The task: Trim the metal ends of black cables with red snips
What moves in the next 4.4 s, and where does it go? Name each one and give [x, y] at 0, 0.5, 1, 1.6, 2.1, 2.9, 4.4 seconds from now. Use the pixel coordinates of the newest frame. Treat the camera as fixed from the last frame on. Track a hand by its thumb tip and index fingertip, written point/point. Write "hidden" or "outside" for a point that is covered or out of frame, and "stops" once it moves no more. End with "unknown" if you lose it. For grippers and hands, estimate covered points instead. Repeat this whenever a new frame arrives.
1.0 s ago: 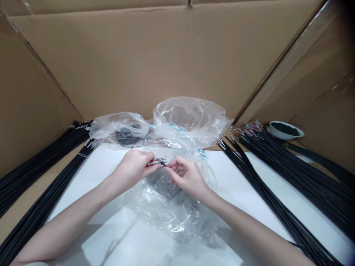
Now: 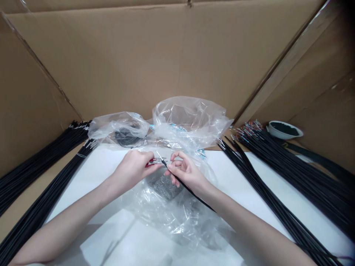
black cable: [194, 194] [166, 163] [204, 198] [199, 195] [199, 197] [202, 197] [168, 166]
right hand: [167, 164]/[172, 160] [165, 168]/[169, 165] [168, 163]/[172, 164] [167, 164]/[171, 166] [166, 164]/[169, 169] [171, 163]/[167, 165] [167, 171]/[171, 171]

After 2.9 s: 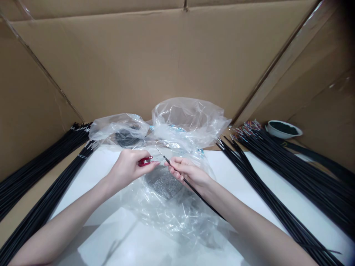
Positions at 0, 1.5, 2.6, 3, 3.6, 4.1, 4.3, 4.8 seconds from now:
black cable: [200, 196] [167, 166] [177, 171] [254, 217] [238, 203] [239, 201] [245, 208] [198, 193]
left hand: [157, 163]/[146, 167] [161, 167]/[147, 172] [161, 166]/[147, 171] [162, 166]/[146, 172] [161, 169]/[145, 173] [161, 167]/[146, 170] stops
right hand: [169, 163]/[166, 165] [166, 171]/[170, 171] [174, 168]/[177, 172] [172, 170]/[173, 176] [173, 172]/[173, 181] [174, 171]/[174, 181] [174, 170]/[173, 177] [167, 162]/[172, 166]

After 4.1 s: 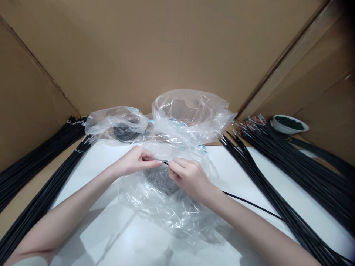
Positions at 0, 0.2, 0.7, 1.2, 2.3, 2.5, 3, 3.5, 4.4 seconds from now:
black cable: [244, 200] [251, 207] [201, 191] [199, 197] [203, 198] stops
left hand: [162, 163]/[145, 166] [160, 159]/[144, 164] [160, 161]/[152, 162] [162, 161]/[150, 167] [161, 161]/[153, 164] [161, 161]/[152, 167] stops
right hand: [175, 167]/[175, 177] [175, 166]/[174, 173] [168, 158]/[173, 162] [169, 157]/[171, 161] [169, 157]/[167, 164] [169, 158]/[167, 165] [169, 157]/[167, 164] [169, 159]/[168, 166] [167, 159]/[167, 165]

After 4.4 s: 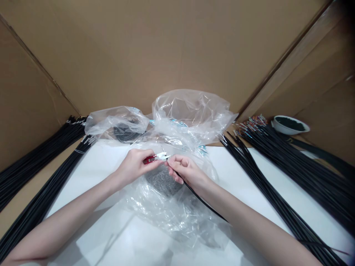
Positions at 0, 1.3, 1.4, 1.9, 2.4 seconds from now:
right hand: [167, 161]/[167, 166] [167, 158]/[169, 164] [169, 157]/[169, 163] [170, 167]/[172, 167] [169, 172]/[171, 170]

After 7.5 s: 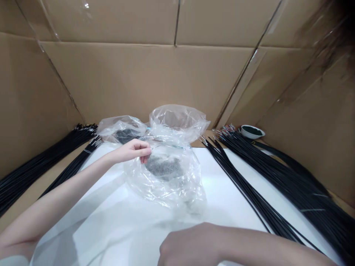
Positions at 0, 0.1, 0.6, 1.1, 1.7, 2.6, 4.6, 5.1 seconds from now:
red snips: [152, 149] [152, 152] [151, 169] [150, 167] [150, 163] [148, 162] [76, 169] [67, 174]
left hand: [153, 151]/[147, 159] [152, 155]/[146, 163] [150, 175]/[144, 181] [148, 173]/[142, 180] [149, 170]/[142, 176] [146, 168]/[140, 175] [82, 169]/[67, 173] [72, 174]/[62, 180]

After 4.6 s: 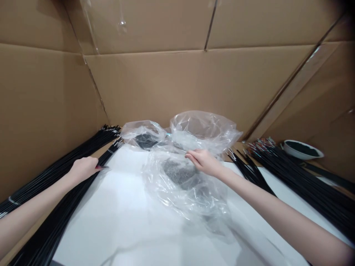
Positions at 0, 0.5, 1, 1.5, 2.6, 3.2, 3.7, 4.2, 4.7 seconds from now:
red snips: [100, 167] [94, 170] [50, 190] hidden [162, 139] [171, 147] [171, 153] [172, 151] [175, 149]
black cable: hidden hidden [68, 180] [126, 121] [230, 176] [188, 155] [224, 183] [229, 188] [236, 194]
left hand: [105, 167]/[94, 169] [98, 172]/[89, 176] [69, 187]/[55, 197] unknown
right hand: [188, 157]/[185, 159] [180, 160]/[172, 158] [175, 163]/[166, 148] [102, 158]/[96, 135] [206, 167]/[201, 167] [187, 155]/[188, 157] [190, 152]/[187, 158] [188, 153]/[188, 158] [188, 153]/[191, 156]

